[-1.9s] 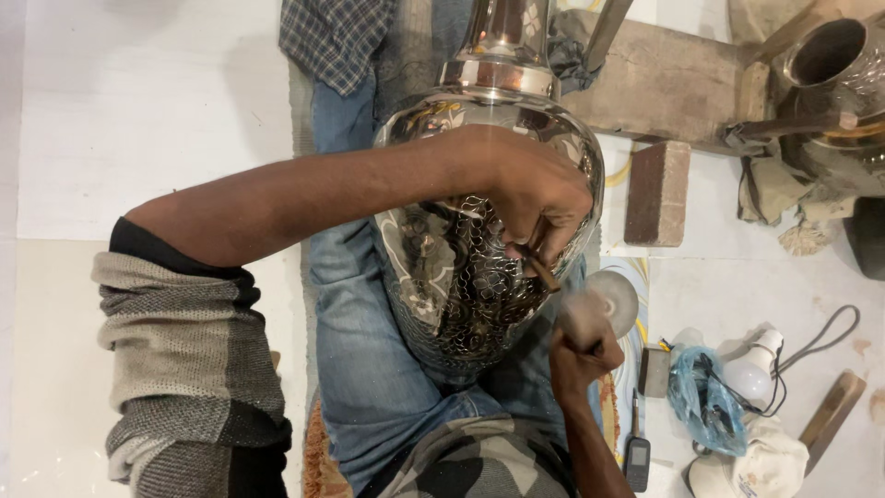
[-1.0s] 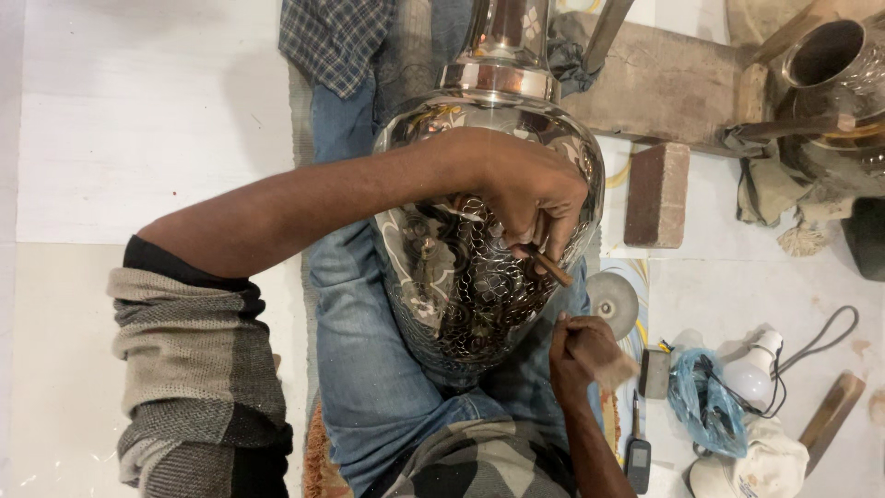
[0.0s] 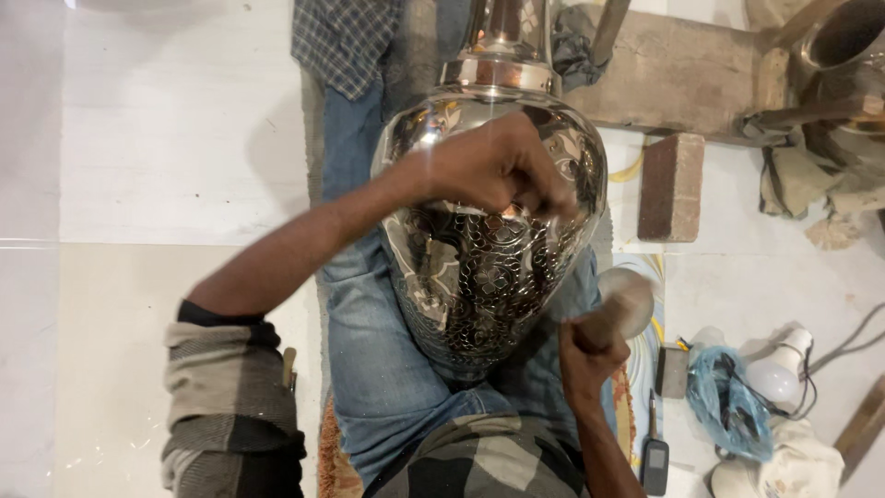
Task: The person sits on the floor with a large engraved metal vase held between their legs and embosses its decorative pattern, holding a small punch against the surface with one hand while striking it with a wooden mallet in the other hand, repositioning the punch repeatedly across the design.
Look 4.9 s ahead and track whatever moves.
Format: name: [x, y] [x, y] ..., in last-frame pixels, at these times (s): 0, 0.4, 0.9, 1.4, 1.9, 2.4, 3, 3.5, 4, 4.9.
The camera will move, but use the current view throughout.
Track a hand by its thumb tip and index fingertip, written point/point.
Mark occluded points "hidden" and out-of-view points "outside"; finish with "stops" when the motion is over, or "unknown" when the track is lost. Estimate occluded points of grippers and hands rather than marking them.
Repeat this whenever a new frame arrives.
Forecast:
small metal punch: [550, 208] [577, 192] [552, 220] [543, 215] [514, 187] [518, 180] [523, 180] [528, 192] [305, 197] [340, 251]
wooden stick mallet: [608, 318] [606, 287] [568, 276] [641, 281] [580, 254] [611, 179] [658, 177] [618, 201] [571, 324] [588, 304]
left hand: [550, 203]/[558, 220] [544, 204]/[583, 181] [516, 204]/[567, 215] [507, 202]/[550, 210] [495, 187]/[524, 168] [489, 194]/[525, 158] [488, 195]/[526, 162] [499, 195]/[542, 174] [335, 208]/[315, 195] [324, 239]/[345, 244]
right hand: [565, 316]/[574, 318] [554, 323]/[566, 320] [545, 321]/[564, 313] [608, 294]/[614, 295] [580, 304]/[595, 302] [664, 233]/[677, 209] [651, 243]/[665, 223] [646, 269]/[653, 246] [536, 341]/[545, 334] [557, 314]/[559, 304]

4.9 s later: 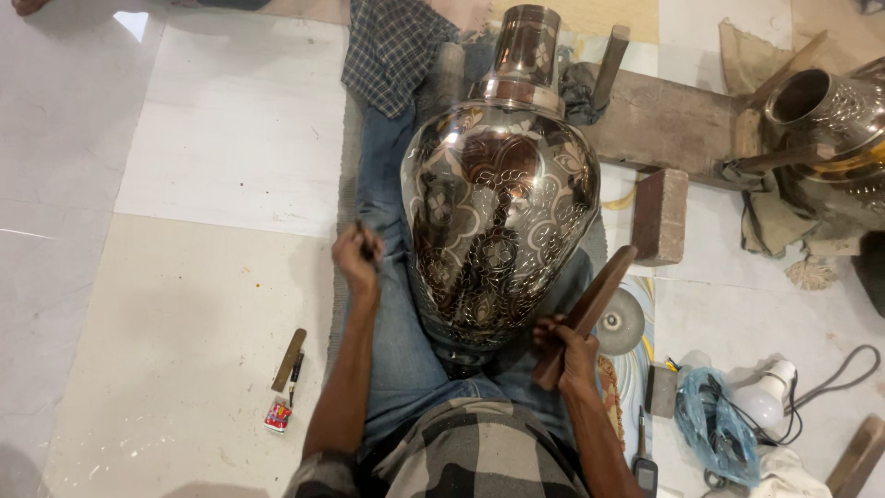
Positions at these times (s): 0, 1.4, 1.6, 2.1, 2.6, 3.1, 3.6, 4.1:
small metal punch: [364, 241] [432, 112] hidden hidden hidden hidden hidden hidden
wooden stick mallet: [585, 317] [591, 316] [587, 311] [582, 320] [582, 325] [560, 309] [577, 323] [583, 336]
left hand: [352, 228]/[369, 235] [460, 96]/[472, 119] [449, 94]/[460, 119] [450, 106]/[462, 118] [461, 122]/[472, 136] [456, 104]/[468, 123] [451, 112]/[463, 130] [447, 116]/[464, 126]
right hand: [556, 324]/[558, 316] [542, 324]/[549, 320] [540, 321]/[544, 317] [536, 333]/[541, 329] [538, 336]/[544, 334] [530, 329]/[536, 326] [533, 338]/[539, 334] [537, 345]/[544, 345]

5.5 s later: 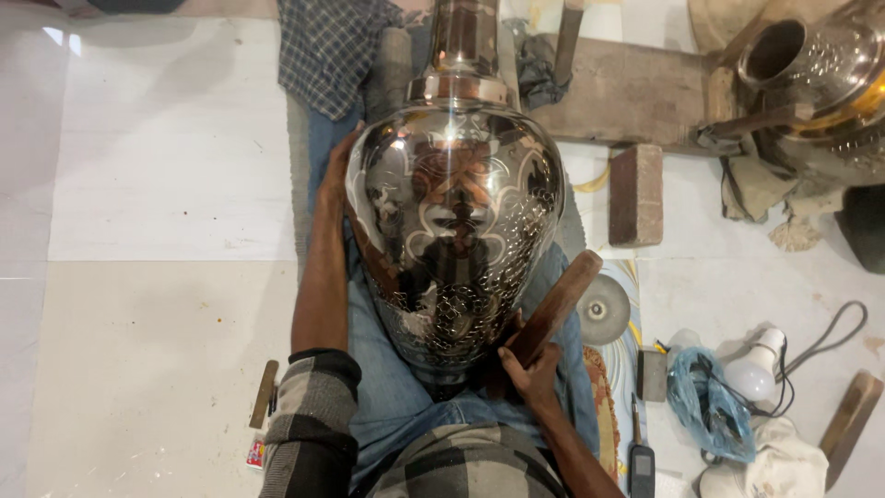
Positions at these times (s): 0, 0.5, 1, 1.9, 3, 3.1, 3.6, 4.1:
small metal punch: hidden hidden hidden [294, 261] [419, 224] [426, 228] hidden hidden
wooden stick mallet: [545, 318] [539, 316] [543, 313] [532, 314] [531, 301] [534, 275] [395, 221] [413, 199]
left hand: [366, 108]/[399, 115] [366, 117]/[382, 110] [386, 118]/[394, 102] [296, 247]/[292, 234] [427, 227]/[415, 202] [429, 232]/[418, 209] [429, 248]/[426, 228] [435, 236]/[441, 212]
right hand: [503, 349]/[509, 350] [503, 347]/[512, 343] [508, 346]/[516, 343] [495, 347]/[507, 339] [501, 357]/[516, 340] [507, 345]/[521, 325] [549, 261]/[527, 233] [550, 248]/[536, 207]

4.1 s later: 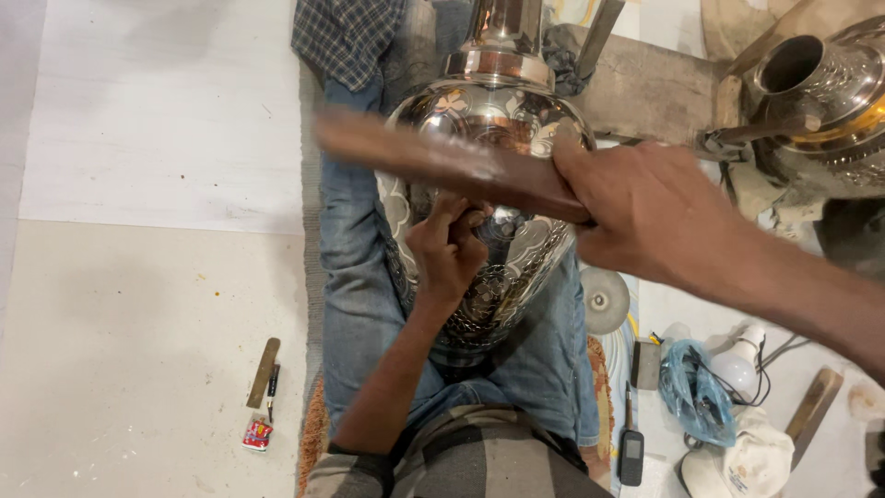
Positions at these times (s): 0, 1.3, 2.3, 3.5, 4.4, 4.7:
wooden stick mallet: [456, 167] [574, 258] [462, 131] [432, 202] [395, 182] [468, 198]
left hand: [462, 211]/[473, 186] [481, 197]/[501, 177] [457, 203]/[470, 182] [464, 219]/[455, 208] [457, 224]/[467, 205] [469, 214]/[487, 195]
right hand: [595, 226]/[586, 183] [532, 323]/[545, 305] [585, 212]/[584, 174] [560, 217]/[533, 176] [542, 229]/[526, 185] [593, 232]/[578, 208]

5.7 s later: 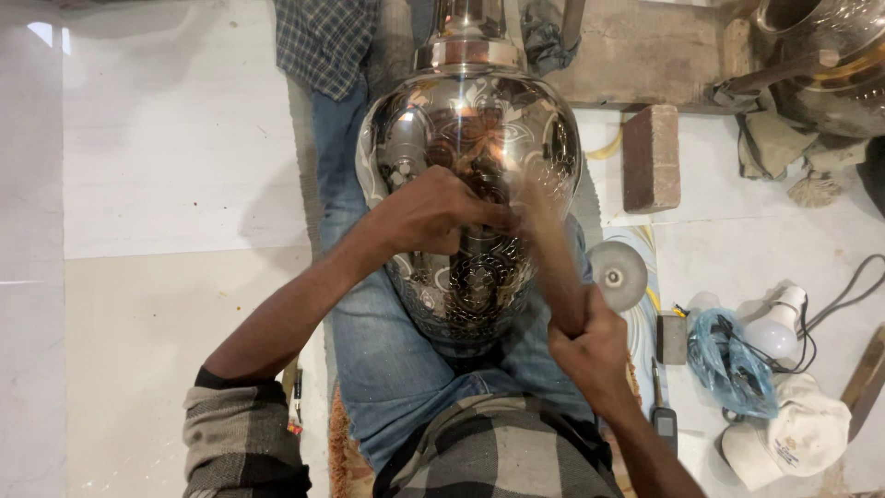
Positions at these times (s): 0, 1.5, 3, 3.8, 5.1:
wooden stick mallet: [552, 259] [363, 184] [410, 228] [395, 201] [579, 264]
left hand: [464, 229]/[511, 223] [431, 217]/[436, 197] [443, 228]/[434, 215] [452, 231]/[455, 207] outside
right hand: [556, 313]/[573, 300] [511, 214]/[488, 162] [518, 215]/[488, 194] [535, 228]/[501, 163] [534, 327]/[549, 306]

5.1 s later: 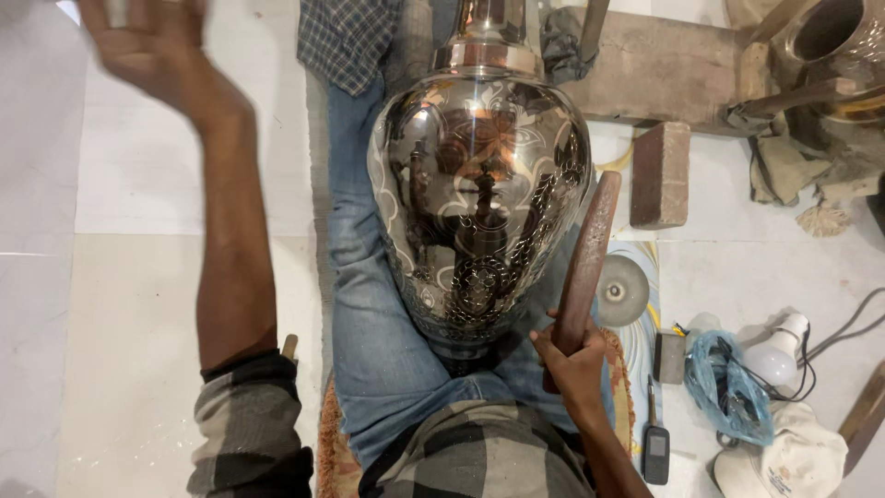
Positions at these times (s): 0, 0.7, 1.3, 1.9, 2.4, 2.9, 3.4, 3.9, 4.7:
small metal punch: hidden [455, 215] hidden hidden hidden [426, 201] [475, 187] [492, 194] [454, 211]
wooden stick mallet: [584, 274] [503, 187] [395, 200] [404, 229] [379, 229] [583, 196] [586, 291] [560, 202] [454, 174]
left hand: outside [449, 230]/[452, 202] [458, 239]/[453, 209] [463, 243]/[465, 232] [459, 238]/[462, 227] [439, 194]/[432, 173] [449, 189]/[489, 167] [471, 203]/[504, 188] [443, 203]/[450, 186]
right hand: [534, 334]/[551, 314] [554, 282]/[555, 229] [561, 222]/[521, 180] [517, 226]/[510, 199] [517, 221]/[495, 192] [550, 274]/[567, 264] [540, 347]/[555, 325] [590, 275]/[611, 252] [578, 208]/[568, 165]

